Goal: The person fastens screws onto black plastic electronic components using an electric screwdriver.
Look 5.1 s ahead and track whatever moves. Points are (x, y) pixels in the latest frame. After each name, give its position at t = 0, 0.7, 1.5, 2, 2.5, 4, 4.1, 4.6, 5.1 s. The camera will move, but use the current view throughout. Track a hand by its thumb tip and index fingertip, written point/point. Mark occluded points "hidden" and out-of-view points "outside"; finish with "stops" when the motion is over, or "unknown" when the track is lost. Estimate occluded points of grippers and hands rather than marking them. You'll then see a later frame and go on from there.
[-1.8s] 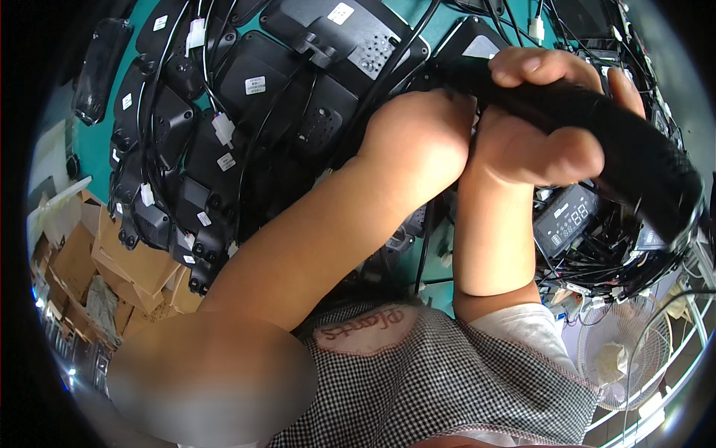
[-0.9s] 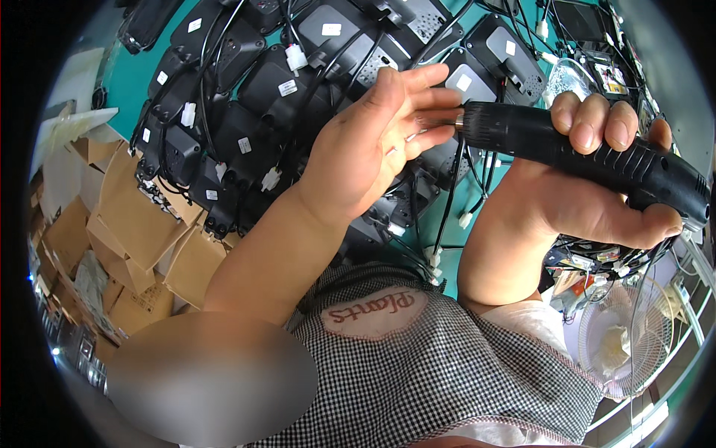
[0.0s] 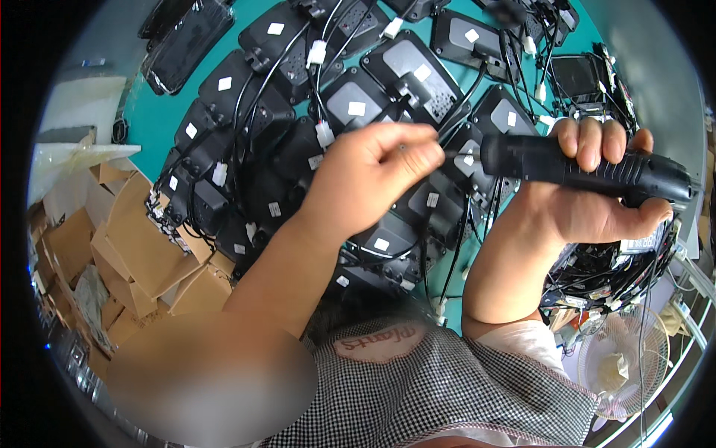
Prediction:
black electric screwdriver: (582, 166) outside outside (537, 77) (535, 92) (489, 30) (475, 25) (420, 10) (535, 56)
left hand: (436, 155)/(430, 149) (419, 109)/(397, 78) (418, 101)/(397, 77) (294, 51)/(380, 38) (377, 93)/(401, 93) (385, 104)/(375, 93) (394, 105)/(387, 87) (391, 114)/(395, 101) (397, 86)/(397, 76)
right hand: (662, 222)/(659, 135) outside outside (656, 145)/(598, 36) (646, 151)/(593, 58) (573, 57)/outside (548, 42)/outside (372, 6)/outside (625, 89)/(582, 33)

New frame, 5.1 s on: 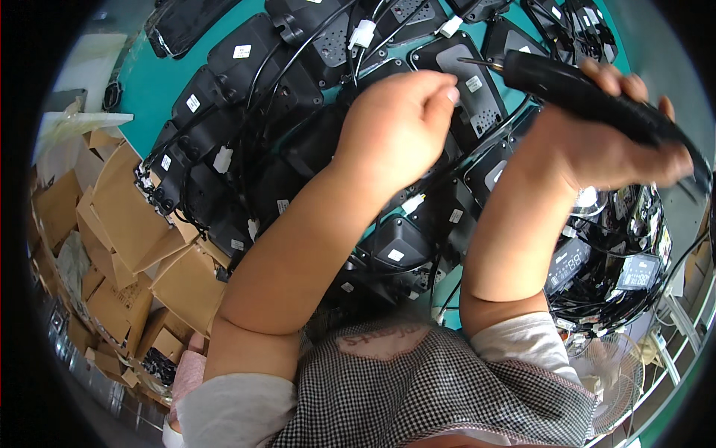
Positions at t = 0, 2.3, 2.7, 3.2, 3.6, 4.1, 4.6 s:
black electric screwdriver: (610, 109) (606, 216) (615, 203) (609, 176) (616, 182) (640, 245) (625, 329)
left hand: (452, 92)/(449, 80) (494, 166)/(495, 181) (495, 140)/(484, 108) (473, 135)/(476, 103) (468, 137)/(470, 108) (484, 127)/(492, 97) (568, 192)/(586, 190)
right hand: (682, 177)/(656, 104) (654, 273)/(653, 220) (655, 261)/(657, 201) (641, 197)/(636, 157) (622, 192)/(623, 137) (649, 262)/(659, 225) (617, 380)/(645, 341)

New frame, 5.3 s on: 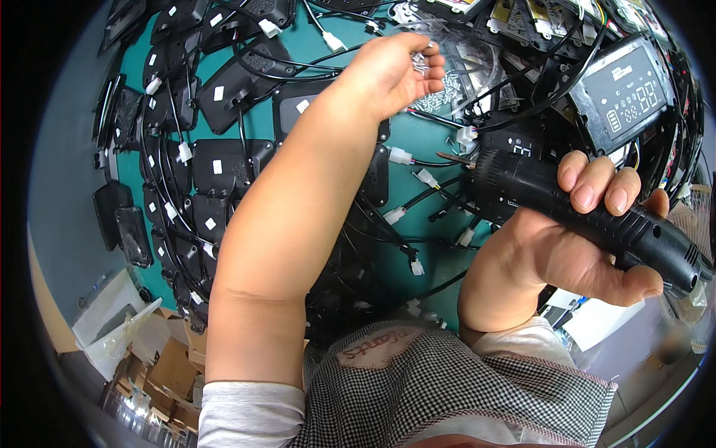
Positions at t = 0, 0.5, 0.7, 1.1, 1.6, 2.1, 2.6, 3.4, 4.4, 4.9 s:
black electric screwdriver: (587, 213) (603, 226) (574, 210) (469, 207) (288, 229) (264, 211) (229, 225) (215, 255) (178, 250) (140, 239)
handful of small silver screws: (421, 63) (400, 103) hidden hidden hidden hidden hidden (225, 281) hidden hidden
left hand: (429, 41)/(437, 52) (408, 73)/(423, 83) (368, 157)/(387, 170) (306, 238)/(318, 243) (207, 218)/(202, 200) (214, 199)/(208, 184) (219, 193)/(221, 183) (185, 272)/(218, 239) (202, 263)/(216, 247) (217, 252)/(208, 238)
right hand: (648, 315)/(670, 203) (664, 329)/(680, 240) (665, 314)/(671, 216) (623, 311)/(574, 150) (365, 340)/(231, 217) (288, 275)/(234, 168) (227, 271)/(208, 168) (207, 402)/(119, 308) (157, 355)/(113, 288) (119, 273)/(114, 211)

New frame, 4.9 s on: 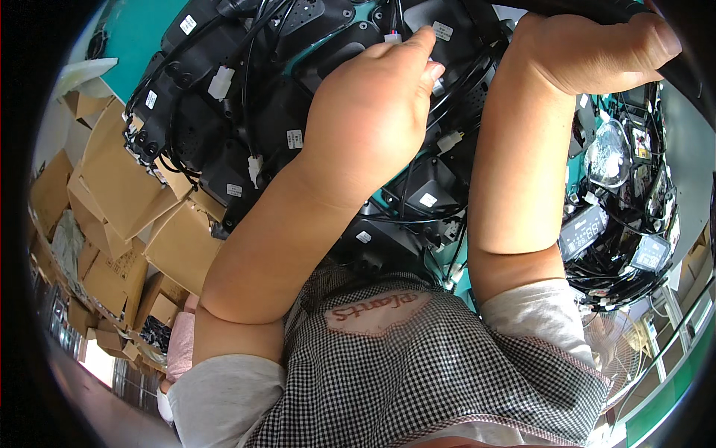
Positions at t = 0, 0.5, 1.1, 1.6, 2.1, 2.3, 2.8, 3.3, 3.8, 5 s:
black electric screwdriver: (610, 9) outside (644, 70) (598, 83) (624, 97) (628, 100) (622, 102) (599, 42) outside (624, 198)
handful of small silver screws: hidden hidden (373, 64) (382, 93) hidden hidden hidden hidden hidden (393, 137)
left hand: (437, 71)/(432, 39) (437, 74)/(431, 50) (334, 0)/(414, 16) (302, 16)/(427, 26) (386, 52)/(406, 55) (373, 53)/(393, 54) (421, 55)/(440, 82) (385, 58)/(371, 28) (398, 71)/(404, 37) (305, 43)/(452, 60)

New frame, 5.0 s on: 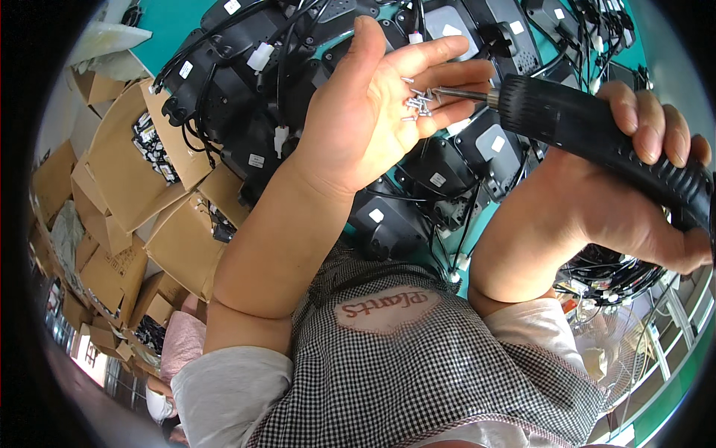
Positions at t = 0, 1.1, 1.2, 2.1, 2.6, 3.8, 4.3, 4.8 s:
black electric screwdriver: (610, 140) (625, 180) (626, 181) (627, 189) (623, 188) (615, 148) (625, 146) (623, 174)
handful of small silver screws: (420, 103) hidden hidden hidden hidden hidden hidden (497, 89)
left hand: (358, 20)/(465, 47) (486, 107)/(492, 122) (485, 104)/(491, 119) (515, 114)/(517, 136) (530, 126)/(517, 142) (512, 86)/(493, 82) (510, 89)/(495, 78) (520, 47)/(521, 77)
right hand: (698, 247)/(690, 127) (671, 257)/(677, 187) (671, 258)/(677, 188) (669, 256)/(675, 195) (665, 248)/(667, 196) (645, 171)/(632, 126) (634, 143)/(615, 91) (665, 247)/(677, 194)

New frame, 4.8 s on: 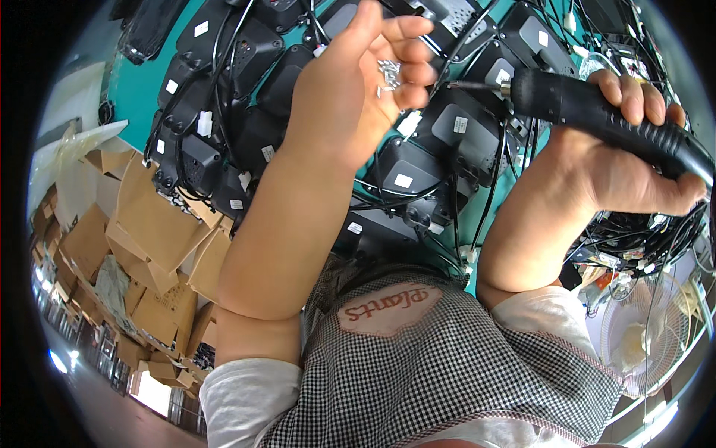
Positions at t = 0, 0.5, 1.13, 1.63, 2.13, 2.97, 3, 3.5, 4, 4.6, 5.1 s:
black electric screwdriver: (615, 121) (583, 114) (592, 124) (587, 140) (532, 128) (535, 119) (553, 122) (566, 100) (566, 108) (640, 156) (593, 131)
handful of small silver screws: (388, 75) (393, 123) hidden hidden hidden hidden hidden (353, 126) hidden hidden hidden
left hand: (395, 14)/(413, 48) (362, 62)/(433, 66) (414, 120)/(427, 130) (377, 84)/(376, 74) (372, 76)/(353, 46) (360, 63)/(353, 45) (357, 57)/(356, 44) (276, 73)/(385, 60) (351, 87)/(396, 81) (367, 125)/(380, 118) (388, 115)/(402, 136)
right hand: (691, 213)/(693, 135) (685, 204)/(653, 104) (688, 209)/(660, 115) (668, 236)/(654, 116) (574, 218)/(576, 80) (618, 185)/(593, 76) (640, 196)/(616, 86) (696, 229)/(663, 79) (690, 218)/(655, 59) (671, 233)/(659, 114) (685, 208)/(673, 84)

